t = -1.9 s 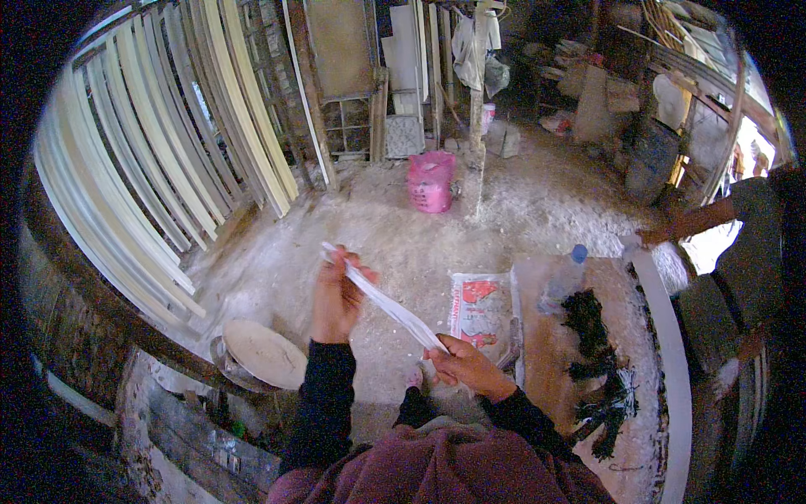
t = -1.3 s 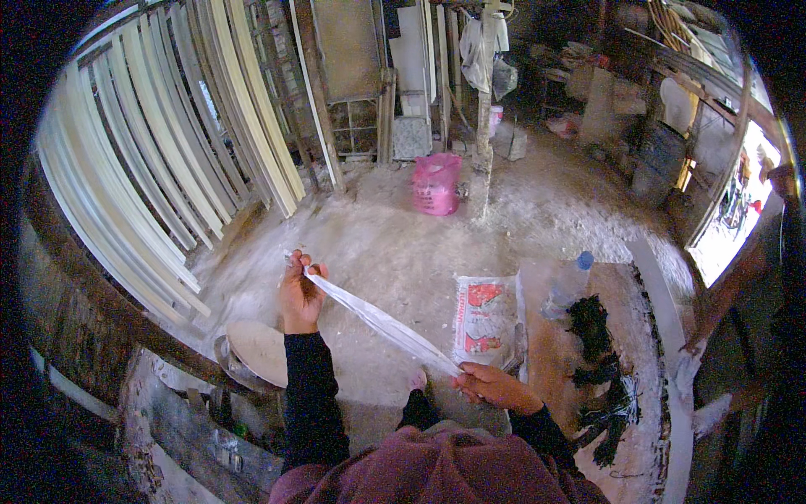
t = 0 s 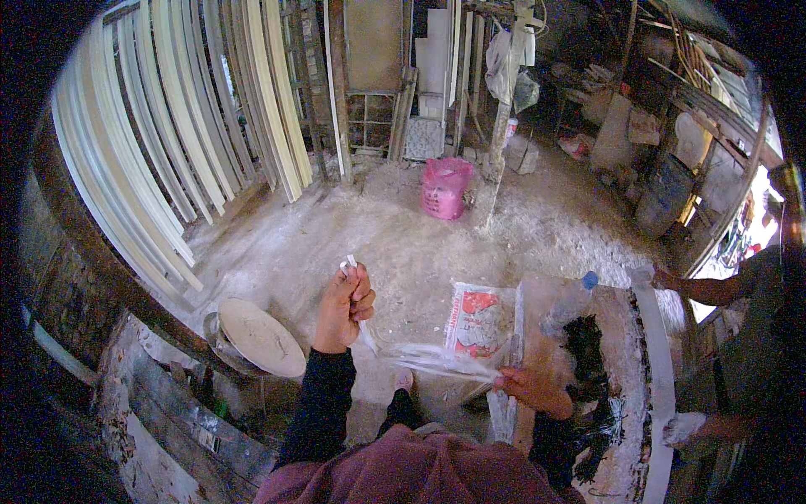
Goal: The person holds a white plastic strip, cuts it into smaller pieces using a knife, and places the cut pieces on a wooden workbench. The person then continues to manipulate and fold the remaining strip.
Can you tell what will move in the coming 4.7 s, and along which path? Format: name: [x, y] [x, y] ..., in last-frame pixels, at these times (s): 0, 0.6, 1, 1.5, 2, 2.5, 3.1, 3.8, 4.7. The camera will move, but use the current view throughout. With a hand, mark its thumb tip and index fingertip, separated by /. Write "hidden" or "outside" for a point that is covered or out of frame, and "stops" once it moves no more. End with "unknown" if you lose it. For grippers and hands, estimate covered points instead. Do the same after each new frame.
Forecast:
white plastic strip bundle: [416, 359] [435, 371] [440, 367] [426, 360] [388, 321] [444, 366] [461, 361] [395, 333] [385, 338]
left hand: [351, 269]/[360, 278] [467, 337]/[474, 302] [463, 337]/[465, 289] [365, 271]/[374, 271] [368, 298]/[398, 301] [440, 332]/[456, 328] [461, 352]/[473, 343] [323, 254]/[329, 257] [288, 243]/[292, 246]
right hand: [500, 381]/[497, 383] [458, 361]/[463, 328] [465, 357]/[473, 333] [483, 373]/[490, 354] [484, 383]/[484, 363] [461, 359]/[470, 343] [475, 347]/[485, 345] [439, 379]/[438, 381] [466, 393]/[458, 398]

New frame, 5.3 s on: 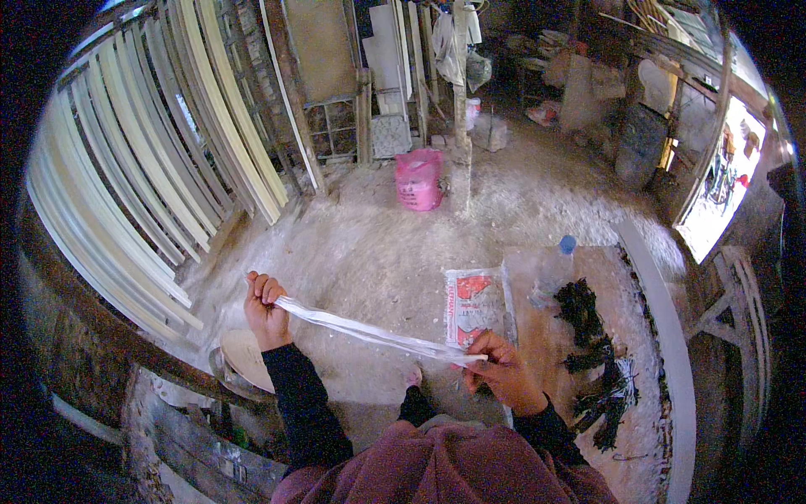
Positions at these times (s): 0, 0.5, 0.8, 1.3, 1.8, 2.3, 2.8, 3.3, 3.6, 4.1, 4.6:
white plastic strip bundle: [373, 334] [376, 329] [377, 332] [374, 339] [385, 346] [390, 346] [432, 381] [441, 367] [413, 322] [397, 326] [401, 328]
left hand: [247, 277]/[249, 278] [248, 279]/[249, 280] [255, 285]/[254, 287] [263, 283]/[263, 285] [269, 285]/[270, 288] [257, 297]/[276, 310] [407, 314]/[420, 317] [450, 334]/[451, 326] [374, 285]/[386, 292] [344, 291]/[355, 295] [352, 290]/[363, 294]
right hand: [468, 359]/[469, 360] [492, 342]/[485, 348] [486, 349]/[482, 351] [480, 372]/[475, 358] [490, 377]/[488, 375] [508, 363]/[509, 356] [480, 353]/[477, 343] [438, 324]/[451, 297] [428, 356]/[428, 332] [433, 357]/[442, 336] [440, 363]/[446, 343]

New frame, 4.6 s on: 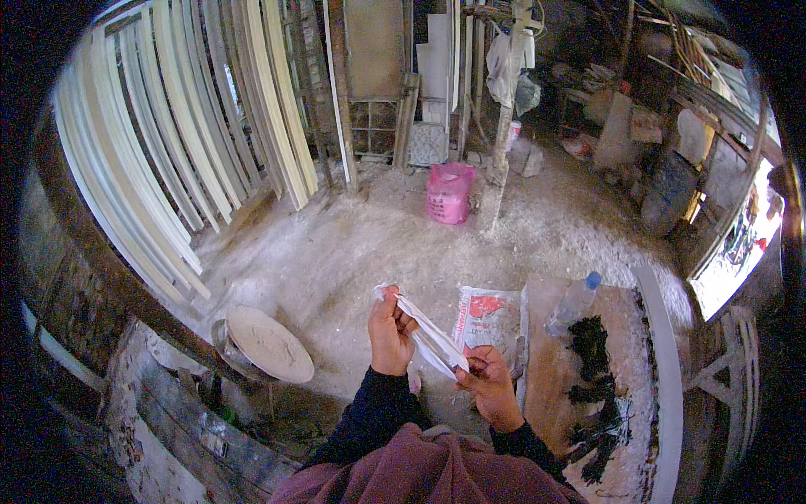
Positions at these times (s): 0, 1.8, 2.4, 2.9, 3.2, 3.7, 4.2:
white plastic strip bundle: [428, 334] [417, 339] [417, 341] [433, 349] [434, 352] [437, 380] [446, 381]
left hand: [387, 289]/[397, 294] [381, 294]/[390, 296] [387, 293]/[397, 299] [415, 304]/[422, 316] [414, 305]/[420, 317] [431, 318]/[438, 310] [395, 307]/[425, 303]
right hand: [459, 373]/[468, 355] [457, 386]/[456, 363] [450, 381]/[451, 361] [455, 390]/[455, 370] [455, 391]/[456, 374] [455, 395]/[455, 381] [463, 388]/[461, 377]

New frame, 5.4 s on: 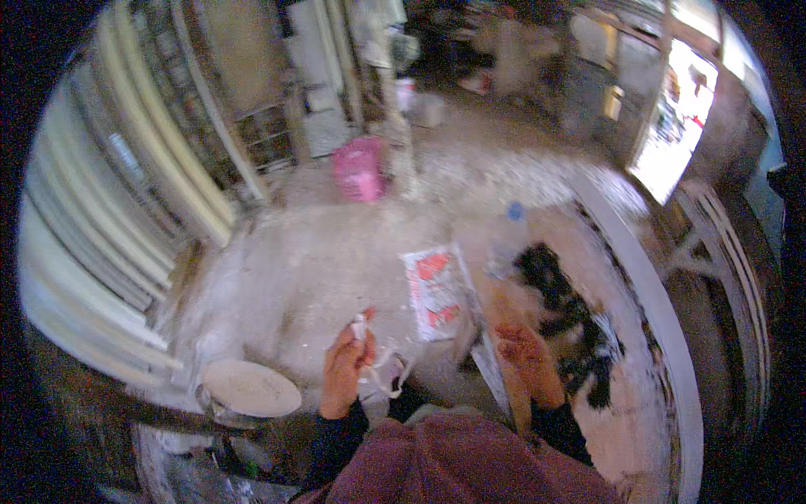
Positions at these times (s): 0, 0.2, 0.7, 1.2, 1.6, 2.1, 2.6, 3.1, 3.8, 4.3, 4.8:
white plastic strip bundle: [375, 365] [391, 360] [403, 363] [395, 331] [381, 339] [384, 347] [386, 343] [398, 329] [389, 363] [361, 303] [388, 317]
knife with dark handle: [559, 405] [559, 405] [567, 417] [531, 390] [446, 375] [439, 378] [430, 365] [426, 327] [452, 280] [442, 312] [420, 295]
left hand: [363, 337]/[372, 315] [389, 338]/[389, 317] [402, 335]/[409, 336] [411, 337]/[402, 333] [403, 344]/[393, 336] [402, 347]/[384, 344] [398, 347]/[380, 344] [415, 335]/[400, 329] [451, 356]/[444, 348] [364, 316]/[368, 292] [427, 355]/[435, 355]
right hand: [503, 351]/[501, 334] [568, 373]/[573, 372] [564, 419]/[572, 400] [548, 416]/[554, 389] [490, 402]/[492, 376] [481, 400]/[485, 374] [475, 393]/[477, 370] [467, 369]/[472, 345] [469, 303]/[482, 283] [449, 341]/[444, 343] [418, 324]/[415, 320]

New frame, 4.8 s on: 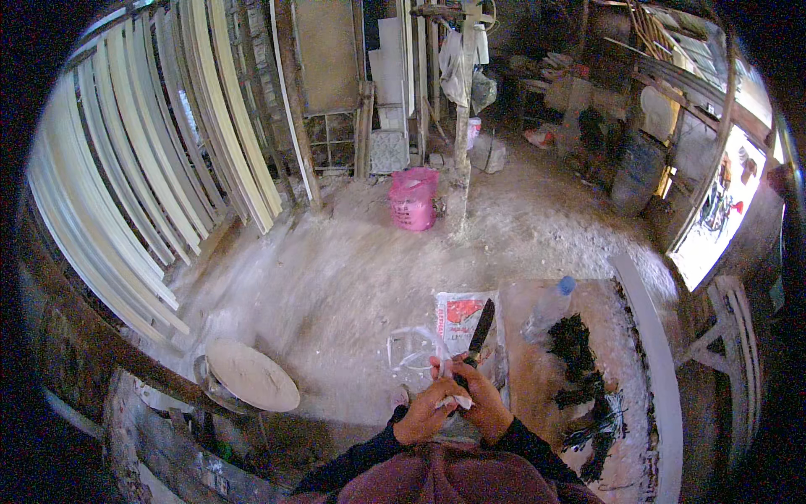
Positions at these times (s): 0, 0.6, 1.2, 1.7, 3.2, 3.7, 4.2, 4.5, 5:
white plastic strip bundle: [428, 355] [426, 349] [404, 351] [383, 337] [455, 396] [408, 363] [438, 392] [458, 405] [428, 399]
knife with dark handle: [476, 346] [473, 360] [445, 391] [438, 376] [462, 346] [493, 344] [475, 354] [478, 340] [471, 350]
left hand: [456, 399]/[463, 400] [364, 390]/[410, 365] [422, 371]/[430, 382] [387, 360]/[390, 370] [440, 429]/[445, 422] [403, 394]/[404, 396] [421, 417]/[422, 415] [441, 438]/[445, 431] [405, 429]/[409, 426]
right hand: [454, 368]/[450, 363] [438, 395]/[452, 390] [430, 419]/[438, 414] [435, 407]/[454, 397] [469, 370]/[473, 372] [492, 368]/[501, 368] [474, 378]/[487, 376] [480, 365]/[488, 364] [479, 377]/[490, 372]

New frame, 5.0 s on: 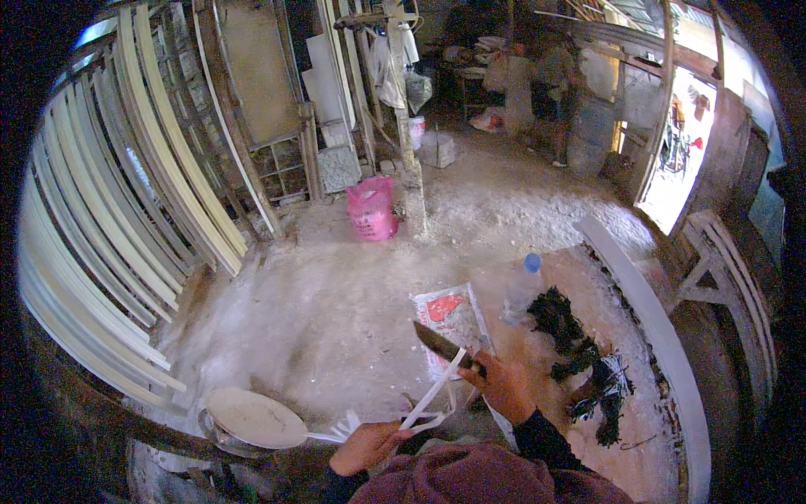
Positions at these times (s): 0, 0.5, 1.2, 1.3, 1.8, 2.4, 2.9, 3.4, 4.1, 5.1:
white plastic strip bundle: [419, 406] [303, 375] [505, 364] [529, 363] [594, 411] [583, 442] [578, 436] [591, 426] stops
knife with dark handle: [448, 349] [545, 369] [542, 378] stops
single white plastic strip piece: hidden hidden hidden hidden hidden hidden [602, 465] [601, 453] [570, 406] [532, 416]
left hand: [406, 439]/[409, 435] [302, 410]/[316, 416] [511, 365]/[521, 359] [533, 361]/[543, 356] [591, 386]/[594, 394] [580, 410]/[586, 407] [540, 451]/[550, 450] [585, 462]/[584, 457] [525, 444]/[531, 430] [507, 427]/[512, 423]
right hand: [464, 374]/[475, 366] [549, 390]/[563, 383] [509, 411]/[514, 393] [515, 402]/[521, 386] [590, 430]/[592, 433] [594, 461]/[601, 466] [602, 468]/[607, 470] [565, 462]/[585, 463] [536, 437]/[536, 437] [506, 435]/[507, 439]

